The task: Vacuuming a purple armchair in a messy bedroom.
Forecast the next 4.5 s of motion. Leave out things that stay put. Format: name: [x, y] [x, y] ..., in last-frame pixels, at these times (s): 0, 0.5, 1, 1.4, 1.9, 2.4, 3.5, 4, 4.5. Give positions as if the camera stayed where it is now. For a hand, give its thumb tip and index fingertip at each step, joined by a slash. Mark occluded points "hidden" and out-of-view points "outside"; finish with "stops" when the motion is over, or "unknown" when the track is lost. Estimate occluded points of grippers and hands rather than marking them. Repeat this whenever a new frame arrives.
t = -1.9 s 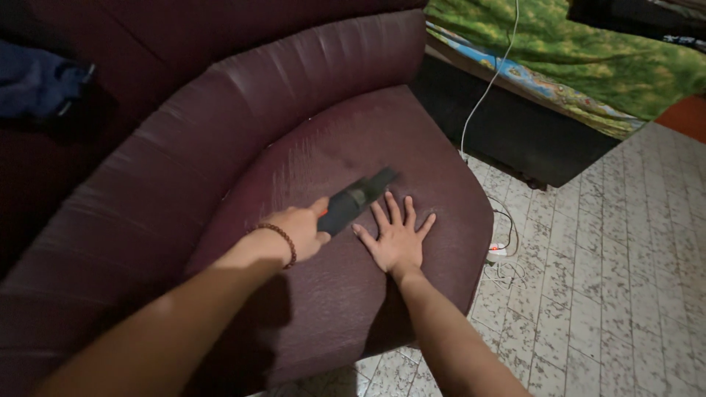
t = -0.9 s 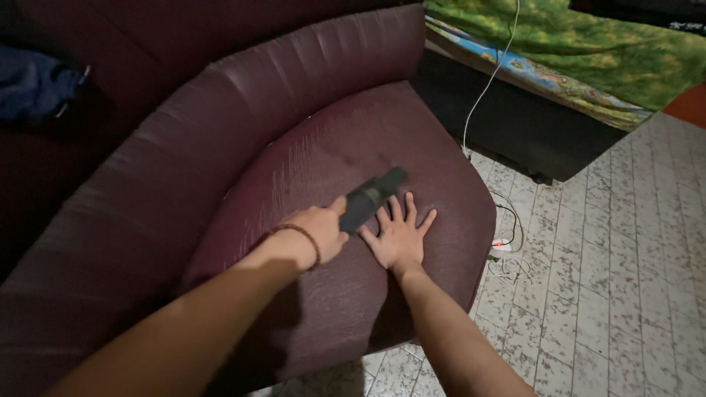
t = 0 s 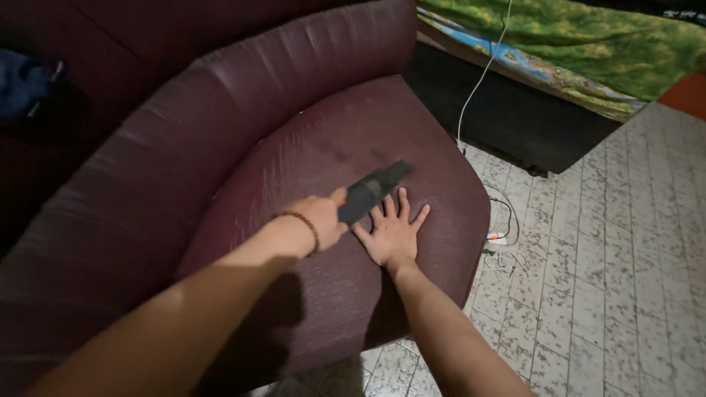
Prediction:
black handheld vacuum cleaner: [361, 198] [368, 196] [368, 192] [314, 182] [320, 185] [301, 192] [264, 211] [272, 197] [277, 185]
left hand: [343, 225]/[342, 195] [350, 224]/[348, 190] [351, 225]/[347, 191] [298, 212]/[292, 186] [307, 217]/[300, 191] [288, 226]/[280, 193] [252, 252]/[238, 213] [257, 242]/[248, 196] [270, 222]/[256, 195]
right hand: [349, 225]/[368, 197] [350, 227]/[369, 201] [350, 225]/[368, 203] [346, 225]/[364, 192] [347, 223]/[366, 191] [346, 224]/[365, 191] [327, 243]/[355, 197] [328, 249]/[356, 201] [327, 239]/[356, 201]

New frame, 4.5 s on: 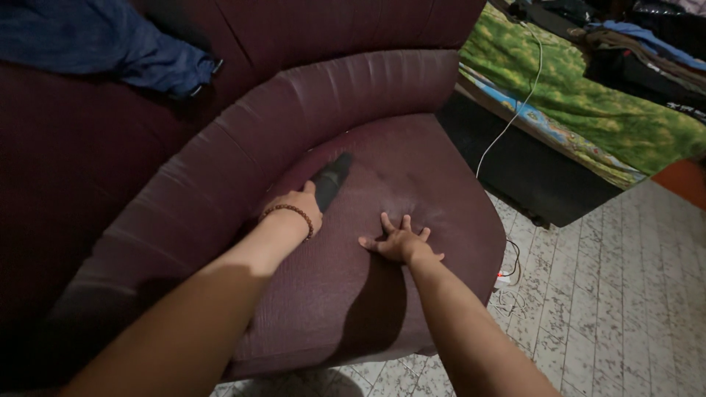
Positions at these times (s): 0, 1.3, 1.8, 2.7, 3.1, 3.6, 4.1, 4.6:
black handheld vacuum cleaner: [325, 185] [333, 172] [342, 164] [340, 173] [307, 201] [281, 217] [272, 222] [266, 226]
left hand: [315, 215]/[305, 191] [322, 195]/[313, 175] [332, 184]/[323, 164] [329, 193]/[322, 165] [295, 221]/[290, 196] [265, 239]/[266, 208] [255, 244]/[262, 208] [246, 247]/[255, 206]

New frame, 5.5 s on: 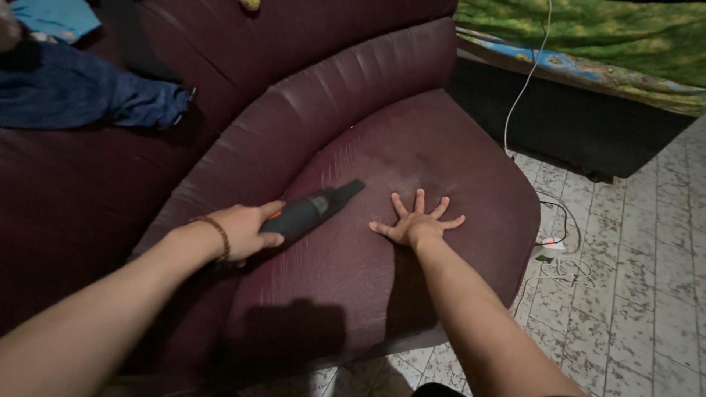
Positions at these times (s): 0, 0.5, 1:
black handheld vacuum cleaner: [296, 218] [305, 216] [315, 216]
left hand: [280, 241]/[285, 202] [289, 238]/[295, 201] [294, 240]/[303, 202]

